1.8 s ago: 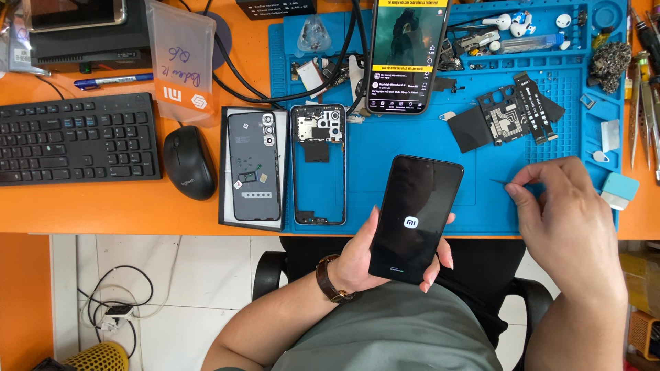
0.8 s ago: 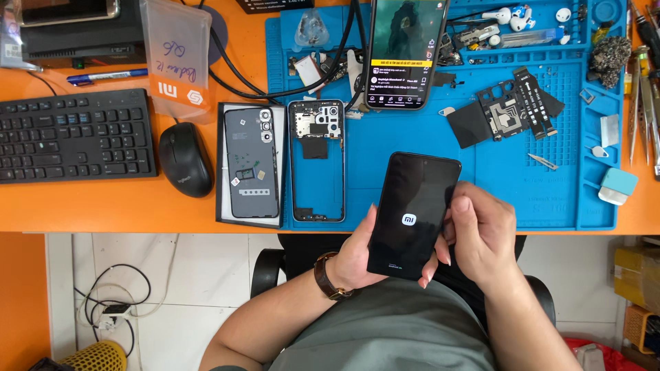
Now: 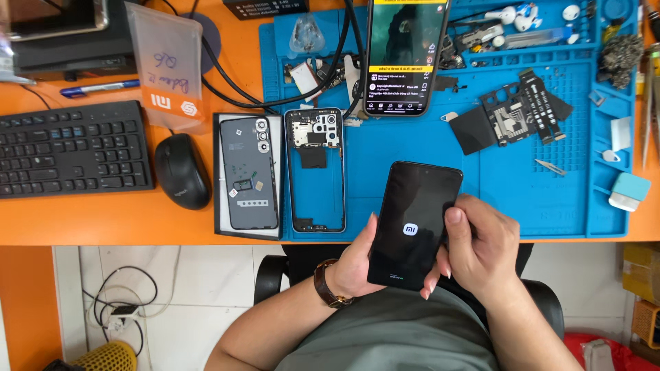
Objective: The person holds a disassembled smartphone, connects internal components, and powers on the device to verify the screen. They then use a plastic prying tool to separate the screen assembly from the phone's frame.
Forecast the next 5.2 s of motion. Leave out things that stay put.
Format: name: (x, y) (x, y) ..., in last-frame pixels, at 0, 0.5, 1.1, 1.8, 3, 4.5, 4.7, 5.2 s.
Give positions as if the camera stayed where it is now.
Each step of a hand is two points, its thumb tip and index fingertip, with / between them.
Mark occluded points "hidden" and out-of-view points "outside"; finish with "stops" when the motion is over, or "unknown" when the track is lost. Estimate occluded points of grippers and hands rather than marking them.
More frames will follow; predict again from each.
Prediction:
black smartphone with exposed battery: (415, 225) (418, 234) (425, 250) (426, 249) (424, 249) (423, 245) stops
left hand: (373, 211)/(445, 257) (381, 245)/(427, 259) (385, 266)/(416, 276) (384, 270)/(402, 257) (382, 286)/(378, 258) (384, 277)/(392, 252) (382, 258)/(416, 261) (379, 249)/(421, 261)
right hand: (460, 210)/(454, 242) (457, 216)/(457, 238) (458, 224)/(451, 247) (457, 223)/(450, 246) (455, 224)/(450, 248) (455, 225)/(452, 251) (456, 228)/(453, 253) (452, 224)/(450, 245)

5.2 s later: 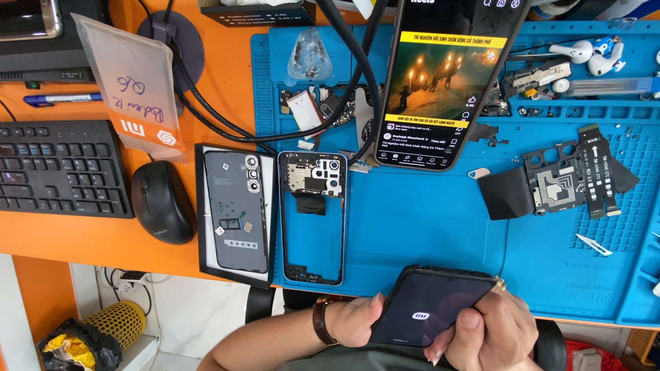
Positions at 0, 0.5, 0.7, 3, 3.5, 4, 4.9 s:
black smartphone with exposed battery: (430, 305) (424, 301) (422, 297) (409, 314) (411, 313) (416, 323) (418, 314)
left hand: (382, 299)/(427, 314) (390, 330)/(391, 288) (373, 287)/(440, 334) (366, 296)/(445, 331) (369, 298)/(455, 323) (368, 300)/(441, 355) (370, 300)/(443, 358)

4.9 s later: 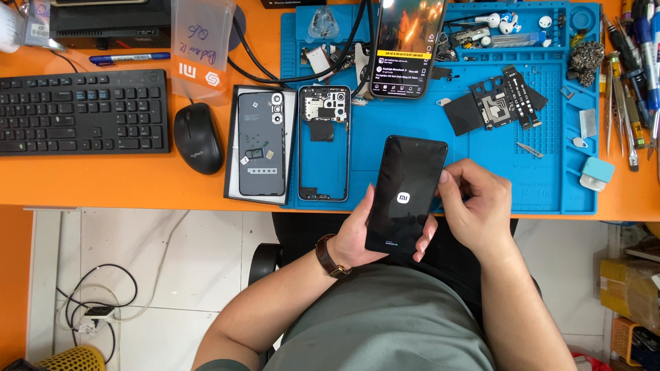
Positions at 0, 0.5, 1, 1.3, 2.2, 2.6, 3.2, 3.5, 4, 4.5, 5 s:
left hand: (369, 187)/(428, 218) (372, 184)/(429, 218) (371, 183)/(428, 219) (373, 183)/(437, 211) (377, 185)/(445, 210) (367, 190)/(435, 217) (374, 190)/(438, 211) (375, 185)/(441, 212) (372, 190)/(436, 219) (365, 193)/(426, 222) (371, 190)/(436, 225)

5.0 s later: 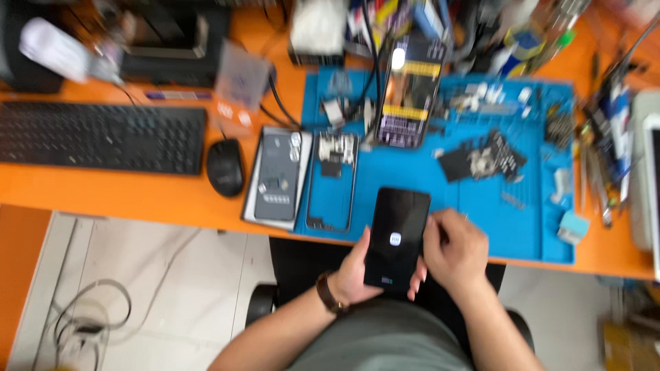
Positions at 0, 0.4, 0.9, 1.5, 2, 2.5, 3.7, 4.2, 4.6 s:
black smartphone with exposed battery: (397, 238) (393, 238) (358, 233) (345, 244) (373, 232) (404, 229) (405, 258) (392, 266) (391, 267)
left hand: (369, 228)/(424, 262) (361, 231)/(371, 243) (325, 235)/(397, 233) (316, 254)/(368, 248) (377, 267)/(369, 226) (381, 247)/(382, 228) (393, 260)/(387, 266) (381, 270)/(372, 296) (379, 272)/(381, 295)
right hand: (432, 224)/(430, 233) (426, 232)/(426, 242) (421, 225)/(424, 235) (414, 227)/(421, 236) (400, 289)/(397, 276) (407, 260)/(401, 264) (426, 252)/(412, 272) (411, 255)/(399, 276) (410, 265)/(398, 282)

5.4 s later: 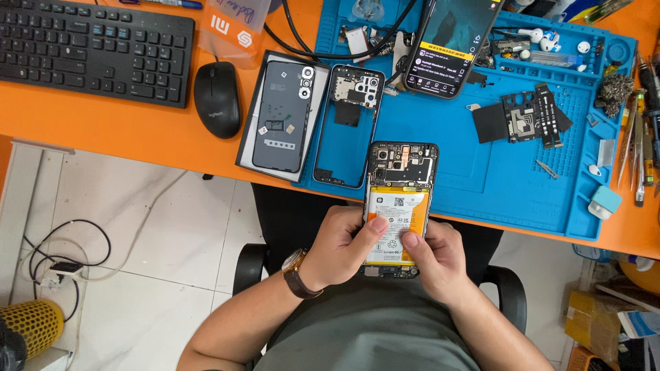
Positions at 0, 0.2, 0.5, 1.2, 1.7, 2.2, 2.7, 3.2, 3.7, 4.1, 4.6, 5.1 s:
black smartphone with exposed battery: (399, 209) (405, 209) (411, 205) (415, 193) (424, 190) (426, 194) (439, 214) (447, 220) (447, 222) (448, 227) (431, 199) (423, 180)
left hand: (389, 225)/(393, 245) (397, 228)/(402, 245) (400, 235)/(402, 249) (397, 239)/(392, 252) (407, 239)/(378, 265) (409, 247)/(377, 269) (412, 265)/(376, 280) (422, 266)/(383, 276) (426, 269)/(388, 281) (428, 276)/(388, 286) (418, 244)/(405, 257) (361, 234)/(364, 227)
right hand: (404, 233)/(394, 249) (411, 233)/(399, 246) (415, 232)/(403, 248) (419, 245)/(403, 247) (424, 238)/(410, 254) (423, 245)/(412, 261) (487, 238)/(452, 220) (462, 211)/(467, 206) (460, 211)/(468, 211) (462, 216)/(469, 214) (435, 238)/(451, 186) (420, 218)/(455, 178)

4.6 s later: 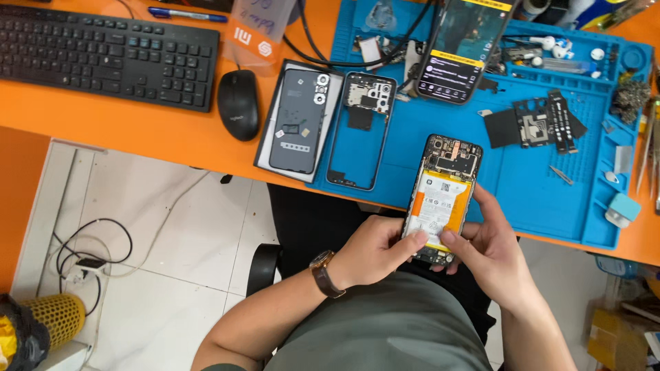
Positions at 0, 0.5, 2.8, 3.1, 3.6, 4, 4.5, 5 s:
black smartphone with exposed battery: (441, 199) (434, 181) (428, 179) (428, 179) (428, 179) (428, 179) (434, 178) (424, 185)
phone mid-frame with camera cover: (361, 131) (361, 131) (519, 205) (442, 186) (434, 185) (430, 175) (437, 176) (428, 184)
left hand: (427, 241)/(415, 256) (372, 230)/(374, 225) (360, 207)/(357, 229) (376, 215)/(361, 243) (383, 215)/(370, 239) (379, 212)/(359, 235) (452, 242)/(427, 172) (402, 226)/(435, 175)
right hand: (446, 237)/(463, 186) (431, 218)/(467, 178) (503, 143)/(515, 136) (473, 155)/(431, 141) (468, 155)/(432, 132) (464, 232)/(458, 206) (509, 169)/(522, 136) (508, 179)/(502, 145)

